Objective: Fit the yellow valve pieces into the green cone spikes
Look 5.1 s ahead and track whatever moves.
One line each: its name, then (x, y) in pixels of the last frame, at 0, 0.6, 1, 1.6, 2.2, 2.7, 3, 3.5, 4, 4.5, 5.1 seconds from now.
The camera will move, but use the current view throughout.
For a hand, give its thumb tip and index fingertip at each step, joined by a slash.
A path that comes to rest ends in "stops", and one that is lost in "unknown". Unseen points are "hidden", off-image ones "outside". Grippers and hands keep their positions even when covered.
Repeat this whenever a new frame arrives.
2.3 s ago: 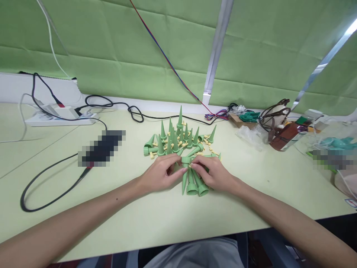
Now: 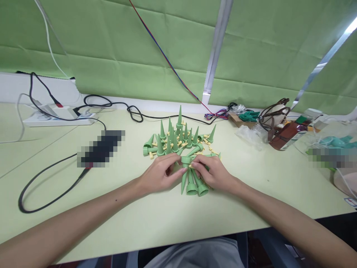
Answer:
green cone spike: (185, 173) (185, 170) (185, 169) (185, 169) (190, 171) (190, 176) (188, 169) (189, 160) (188, 163) (186, 165) (185, 163)
left hand: (185, 169)/(179, 170) (184, 170)/(181, 167) (184, 171)/(182, 166) (183, 172)/(183, 164) (184, 176)/(189, 165) (176, 171)/(191, 169) (178, 169)/(189, 165) (183, 164)/(183, 167) (188, 169)/(187, 173) (189, 169)/(187, 174) (188, 166)/(186, 168)
right hand: (193, 164)/(196, 172) (192, 161)/(196, 172) (191, 161)/(195, 171) (193, 159)/(196, 170) (190, 163)/(194, 173) (190, 161)/(196, 172) (192, 158)/(196, 169) (196, 154)/(199, 166) (194, 160)/(195, 169) (192, 164)/(193, 172) (190, 165)/(192, 170)

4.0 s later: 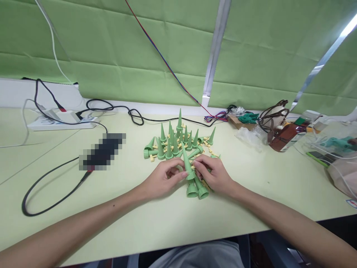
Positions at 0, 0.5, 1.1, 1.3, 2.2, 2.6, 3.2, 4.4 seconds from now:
green cone spike: (188, 165) (186, 167) (185, 165) (184, 165) (185, 163) (185, 163) (174, 170) (175, 175)
yellow valve body: (193, 167) (191, 170) (189, 168) (187, 171) (185, 175) (185, 175) (179, 175) (181, 178)
left hand: (189, 172)/(187, 176) (189, 172)/(187, 176) (188, 169)/(187, 170) (188, 165)/(185, 173) (190, 165)/(182, 176) (190, 164)/(181, 175) (182, 162)/(179, 150) (176, 155)/(175, 160)
right hand: (195, 163)/(195, 171) (193, 166)/(193, 174) (190, 167)/(192, 173) (186, 176)/(191, 176) (182, 180)/(189, 182) (182, 179)/(189, 181) (202, 151)/(204, 159) (193, 161)/(191, 164)

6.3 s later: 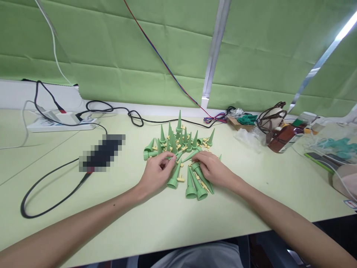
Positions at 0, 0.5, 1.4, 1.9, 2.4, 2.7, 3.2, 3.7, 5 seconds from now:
small yellow valve plug: hidden hidden hidden hidden hidden (189, 161) (185, 164) (184, 165) (185, 169)
left hand: (176, 159)/(176, 163) (177, 159)/(176, 164) (178, 159)/(176, 165) (179, 159)/(177, 166) (179, 160)/(177, 166) (179, 160)/(177, 166) (183, 167)/(185, 170) (183, 165)/(181, 175) (181, 170)/(179, 181)
right hand: (204, 163)/(191, 164) (202, 166)/(188, 168) (202, 167)/(188, 167) (203, 168)/(188, 168) (202, 168)/(187, 167) (202, 165)/(188, 165) (197, 166)/(184, 168) (195, 170)/(182, 171) (189, 171)/(181, 169)

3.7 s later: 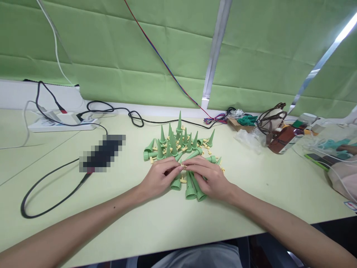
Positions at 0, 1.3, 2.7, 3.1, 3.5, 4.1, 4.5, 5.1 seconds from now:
small yellow valve plug: (184, 166) (185, 170) (184, 167) (186, 171) (187, 170) (192, 168) stops
left hand: (183, 166)/(181, 175) (181, 171)/(179, 181) (181, 173)/(182, 177) (180, 171)/(182, 176) (180, 170)/(181, 177) (185, 183)/(173, 193) (184, 182)/(184, 186) (184, 184)/(184, 183)
right hand: (195, 171)/(182, 172) (189, 172)/(181, 170) (186, 177)/(180, 166) (187, 175)/(184, 171) (189, 173)/(186, 174) (194, 170)/(192, 173) stops

